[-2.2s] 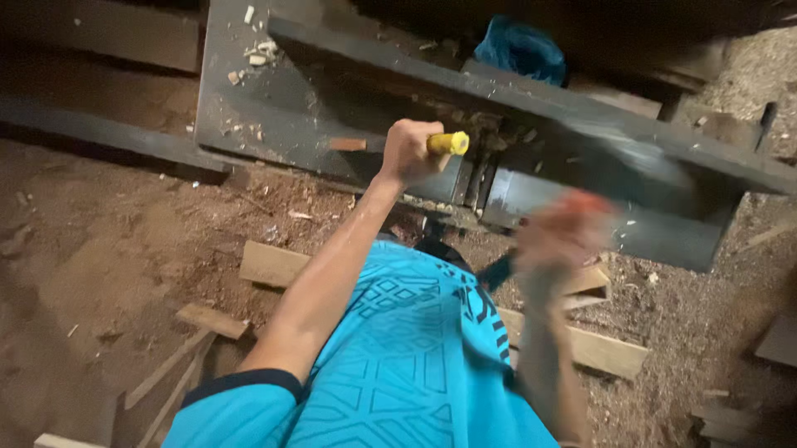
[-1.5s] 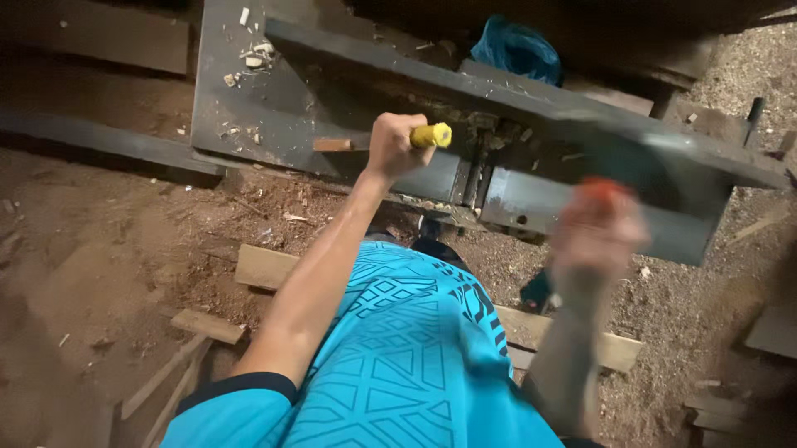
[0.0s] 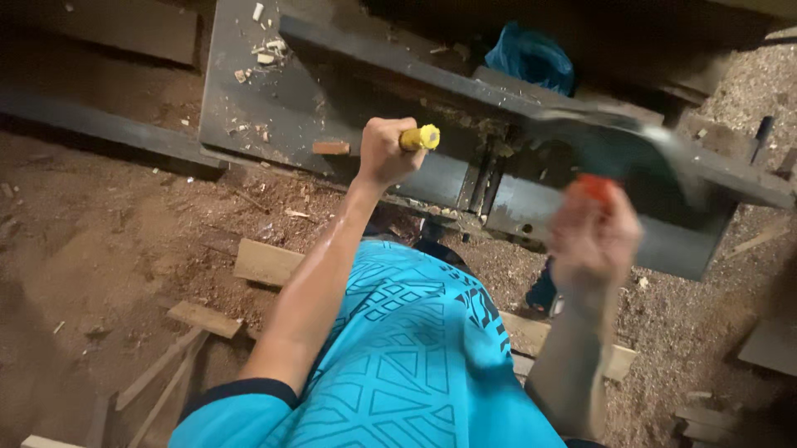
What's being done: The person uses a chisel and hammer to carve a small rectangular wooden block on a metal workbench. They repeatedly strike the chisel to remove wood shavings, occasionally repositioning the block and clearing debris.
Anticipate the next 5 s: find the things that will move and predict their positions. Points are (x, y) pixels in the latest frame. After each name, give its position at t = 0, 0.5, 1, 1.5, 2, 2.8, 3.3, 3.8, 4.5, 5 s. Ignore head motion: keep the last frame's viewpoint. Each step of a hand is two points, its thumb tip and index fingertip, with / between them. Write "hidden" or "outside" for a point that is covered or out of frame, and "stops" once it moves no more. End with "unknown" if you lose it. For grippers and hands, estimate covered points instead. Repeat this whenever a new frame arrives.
yellow-handled chisel: (415, 139) (409, 149) (393, 130) (397, 135) (406, 141) (391, 143) (385, 145) (387, 161) (355, 157) (388, 168)
claw hammer with orange and black handle: (593, 194) (579, 207) (608, 200) (627, 197) (660, 188) (507, 173) (495, 169) (381, 135) (464, 180) (447, 221)
small rectangular wooden block: (350, 149) (350, 149) (350, 149) (350, 149) (350, 149) (350, 149) (350, 149) (350, 149) (441, 160) (451, 189)
left hand: (424, 138)/(412, 141) (416, 143)/(403, 147) (413, 131)/(398, 141) (410, 132)/(396, 141) (414, 138)/(401, 144) (402, 135)/(390, 142) (393, 131)/(378, 137) (395, 154)/(383, 158) (373, 141)/(363, 161) (414, 153)/(401, 172)
right hand: (593, 198)/(568, 216) (561, 187)/(541, 194) (590, 215)/(551, 223) (598, 200)/(563, 214) (632, 213)/(601, 212) (498, 172)/(491, 173) (485, 150)/(468, 156) (380, 154)/(379, 130) (454, 187)/(471, 175) (460, 208)/(463, 194)

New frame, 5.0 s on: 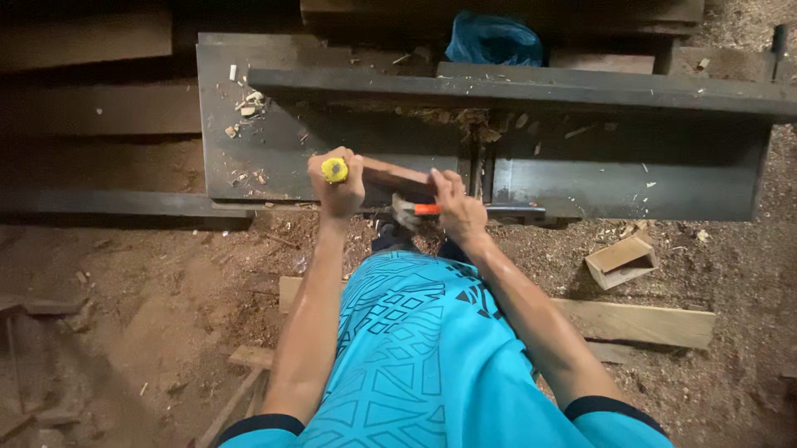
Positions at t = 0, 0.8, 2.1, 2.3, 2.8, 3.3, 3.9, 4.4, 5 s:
yellow-handled chisel: (334, 172) (369, 147) (459, 147) (449, 139) (445, 140) (436, 142) (434, 138) (433, 143) (422, 144)
claw hammer with orange and black handle: (431, 209) (456, 171) (518, 171) (581, 157) (519, 173) (547, 169) (575, 176) (596, 181) (568, 173)
small rectangular wooden block: (401, 178) (435, 163) (367, 158) stops
left hand: (355, 152)/(348, 172) (397, 131)/(398, 153) (469, 146)/(454, 151) (460, 143)/(449, 148) (456, 140)/(445, 144) (454, 140)/(440, 144) (453, 139)/(442, 143) (450, 143)/(433, 145) (438, 130)/(424, 146)
right hand: (442, 194)/(441, 179) (453, 174)/(447, 157) (503, 173)/(510, 163) (566, 162)/(550, 161) (510, 172)/(504, 178) (554, 173)/(547, 182) (545, 172)/(540, 183) (549, 166)/(540, 161) (536, 169)/(530, 166)

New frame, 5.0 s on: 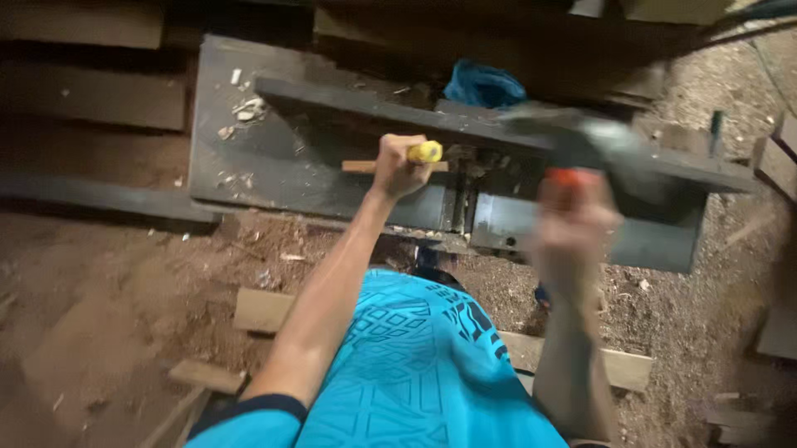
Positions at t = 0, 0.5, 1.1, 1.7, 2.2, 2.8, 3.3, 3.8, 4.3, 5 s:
yellow-handled chisel: (420, 153) (423, 147) (417, 145) (424, 143) (401, 139) (404, 139) (396, 131) (386, 140) (385, 126) (388, 135)
claw hammer with orange and black handle: (565, 184) (629, 192) (521, 181) (506, 181) (503, 175) (604, 188) (463, 169) (520, 161) (616, 147) (464, 156)
left hand: (437, 142)/(422, 156) (436, 146)/(424, 152) (431, 139)/(421, 146) (432, 141)/(420, 145) (425, 132)/(410, 145) (421, 135)/(410, 140) (413, 129)/(399, 139) (407, 126)/(395, 139) (405, 134)/(393, 137) (407, 127)/(393, 139)
right hand: (536, 180)/(529, 177) (545, 174)/(537, 173) (502, 185)/(497, 190) (521, 177)/(509, 178) (507, 180)/(506, 174) (522, 162)/(518, 158) (476, 175)/(475, 171) (506, 164)/(504, 157) (542, 162)/(537, 151) (468, 168)/(460, 162)

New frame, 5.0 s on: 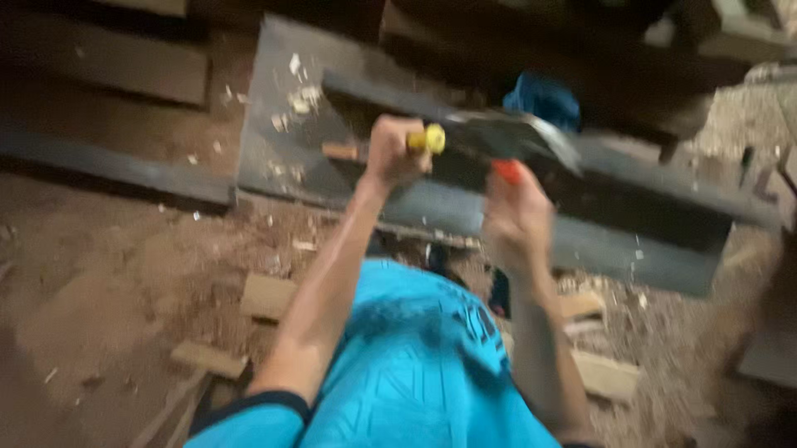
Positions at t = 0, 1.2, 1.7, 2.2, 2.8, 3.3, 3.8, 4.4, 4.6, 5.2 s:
yellow-handled chisel: (421, 141) (429, 208) (398, 185) (468, 176) (506, 198) (501, 208) (491, 207) (402, 199) (364, 197) (277, 125)
claw hammer with orange and black handle: (507, 174) (499, 192) stops
small rectangular wooden block: (355, 153) (390, 147) (447, 163) (512, 186) (538, 190) (549, 177) (538, 184) (495, 193) (470, 189) (395, 189)
left hand: (441, 135)/(425, 145) (425, 212)/(421, 203) (416, 176)/(406, 168) (503, 183)/(478, 142) (525, 181)/(519, 148) (525, 196)/(518, 170) (520, 203)/(510, 172) (426, 180)/(423, 188) (398, 178)/(386, 203) (311, 115)/(309, 144)
right hand: (508, 186)/(499, 179) (431, 167)/(439, 139) (485, 183)/(487, 172) (531, 226)/(545, 211) (553, 230)/(572, 217) (568, 215)/(583, 213) (561, 214)/(575, 208) (529, 219)/(530, 206) (500, 207)/(499, 198) (422, 192)/(433, 184)

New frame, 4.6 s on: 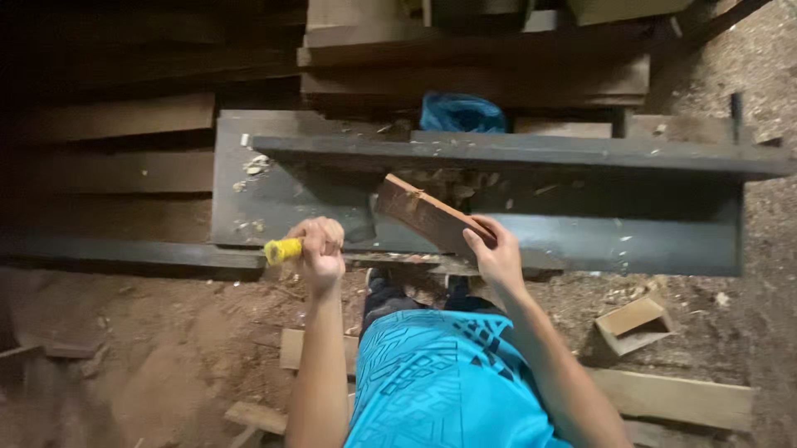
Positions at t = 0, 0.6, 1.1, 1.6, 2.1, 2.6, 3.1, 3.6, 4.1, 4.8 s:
yellow-handled chisel: (289, 249) (229, 203) (303, 176) (322, 179) (313, 174) (319, 181) (332, 185) (343, 177) (342, 182) (311, 176)
claw hammer with orange and black handle: (397, 224) (397, 224) (397, 224) (422, 219) (403, 212) (378, 214) (325, 230) (317, 186) (294, 205) (316, 211)
small rectangular wooden block: (431, 218) (367, 230) (349, 242) stops
left hand: (316, 227)/(318, 249) (251, 189)/(258, 211) (326, 187)/(315, 193) (344, 183)/(331, 192) (337, 177)/(325, 195) (345, 187)/(333, 199) (353, 181)/(343, 196) (360, 181)/(351, 192) (354, 178)/(345, 192) (332, 172)/(318, 192)
right hand: (464, 230)/(467, 220) (390, 228)/(399, 219) (374, 191)/(378, 173) (438, 223)/(440, 210) (424, 219)/(428, 208) (402, 230)/(400, 222) (357, 233)/(359, 225) (342, 195)/(350, 195) (331, 210)/(345, 212) (336, 219)/(348, 234)

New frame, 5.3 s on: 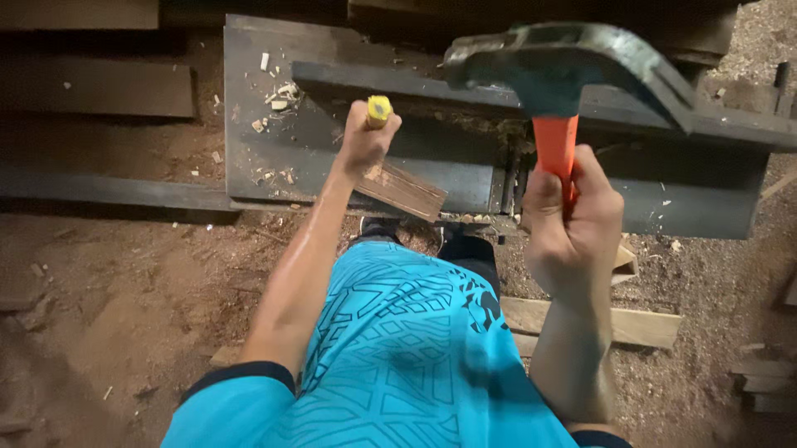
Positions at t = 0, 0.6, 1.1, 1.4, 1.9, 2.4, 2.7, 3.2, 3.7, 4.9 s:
yellow-handled chisel: (377, 115) (382, 110) (387, 111) (388, 123) (395, 113) (388, 115) (380, 112) (378, 102) (387, 113) (394, 129)
claw hammer with orange and black handle: (555, 154) (551, 147) (597, 120) (472, 128) (544, 118) (538, 141) (475, 137) (519, 144) (532, 145) (489, 147)
left hand: (399, 115)/(387, 132) (402, 115)/(386, 132) (405, 121)/(390, 134) (408, 122)/(392, 135) (408, 123)/(395, 136) (409, 121)/(393, 134) (401, 111)/(392, 123) (404, 112)/(393, 121) (403, 124)/(390, 132) (410, 134)/(393, 146)
right hand: (539, 167)/(536, 182) (535, 164)/(526, 178) (516, 147)/(510, 144) (478, 145)/(480, 135) (516, 148)/(513, 147) (509, 155)/(504, 146) (469, 152)/(466, 157) (507, 153)/(506, 166) (517, 157)/(512, 167) (490, 159)/(494, 176)

